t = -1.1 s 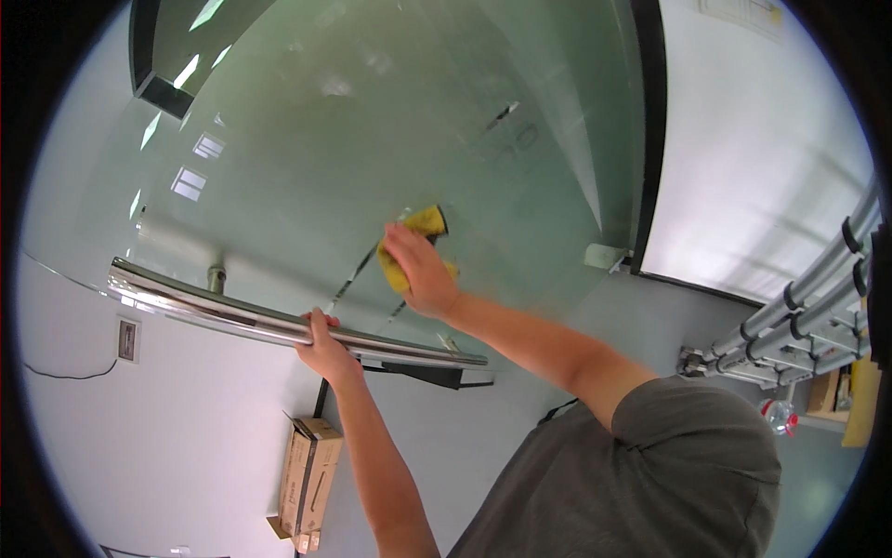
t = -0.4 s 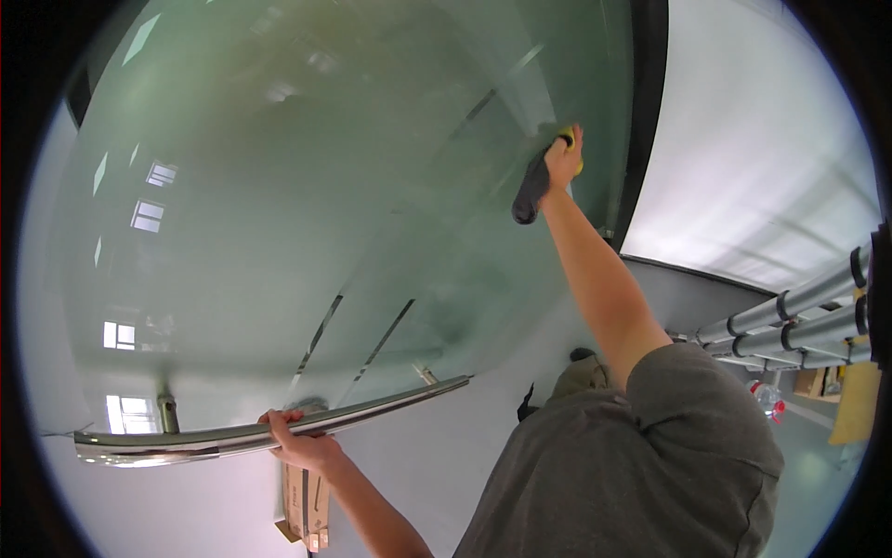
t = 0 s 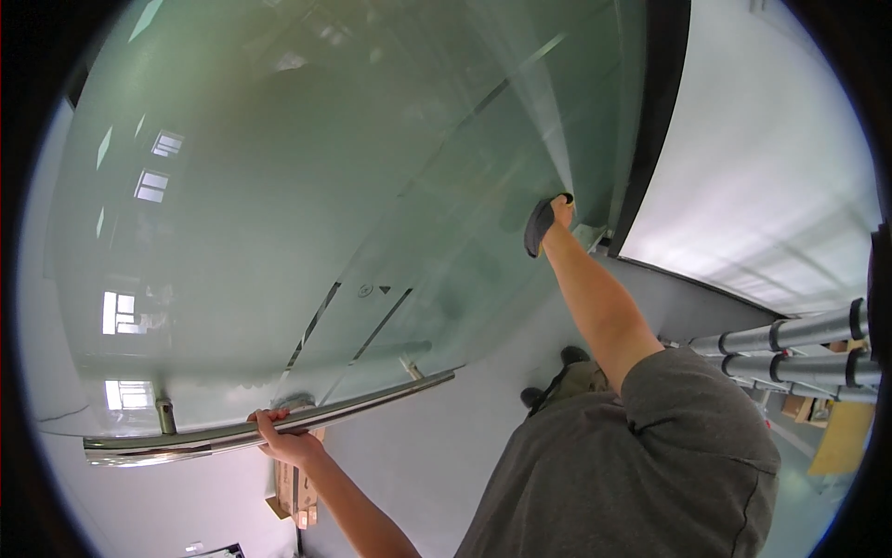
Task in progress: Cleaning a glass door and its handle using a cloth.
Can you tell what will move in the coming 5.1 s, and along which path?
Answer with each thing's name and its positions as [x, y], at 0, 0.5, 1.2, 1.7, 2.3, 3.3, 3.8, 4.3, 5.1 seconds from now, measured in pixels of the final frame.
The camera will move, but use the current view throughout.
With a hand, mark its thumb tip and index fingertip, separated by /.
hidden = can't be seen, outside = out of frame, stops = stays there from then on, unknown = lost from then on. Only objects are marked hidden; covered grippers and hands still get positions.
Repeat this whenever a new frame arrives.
yellow and gray cleaning cloth: [542, 223] [564, 292] [594, 270] [580, 244] [533, 153] [588, 108] [352, 241] outside [360, 306]
left hand: [260, 410]/[258, 410] [269, 392]/[269, 390] [278, 381]/[275, 377] [271, 387]/[272, 386] [266, 401]/[266, 399] [274, 398]/[273, 399] [278, 383]/[276, 383] [284, 389]/[283, 391] [275, 382]/[280, 389]
right hand: [563, 196]/[563, 194] [572, 269]/[571, 274] [609, 306]/[596, 280] [562, 255]/[558, 237] [502, 153]/[505, 139] [557, 109]/[556, 105] [340, 268]/[316, 261] outside [357, 295]/[336, 308]

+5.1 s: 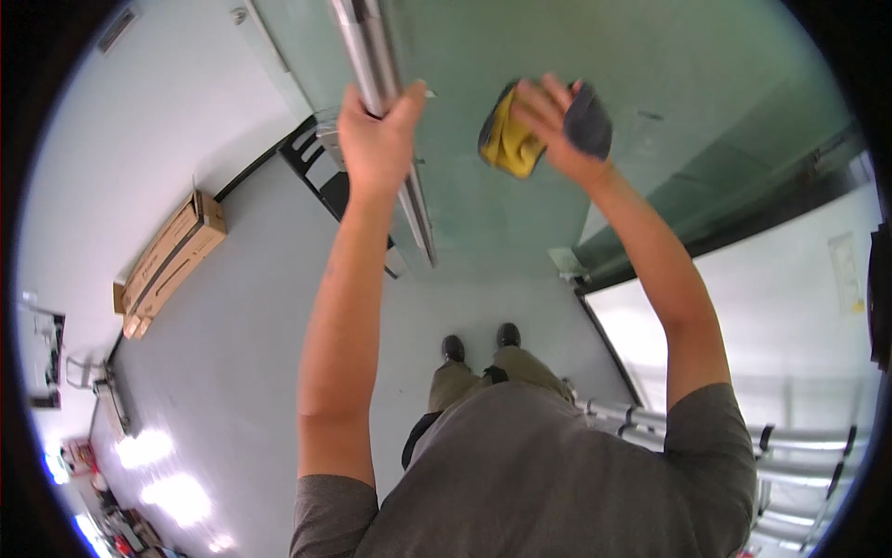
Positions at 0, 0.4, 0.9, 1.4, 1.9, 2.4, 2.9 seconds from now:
yellow and gray cleaning cloth: [541, 128] [660, 79] [511, 148] [553, 246] [604, 297] [497, 370] [551, 262]
left hand: [416, 86]/[395, 99] [415, 78]/[398, 85] [384, 102]/[364, 107] [358, 86]/[351, 93] [408, 88]/[395, 98] [427, 88]/[403, 93] [339, 59]/[338, 73]
right hand: [546, 121]/[522, 108] [686, 52]/[712, 23] [477, 138]/[455, 123] [580, 241]/[574, 235] [645, 311]/[629, 294] [508, 362]/[496, 357] [549, 265]/[557, 257]

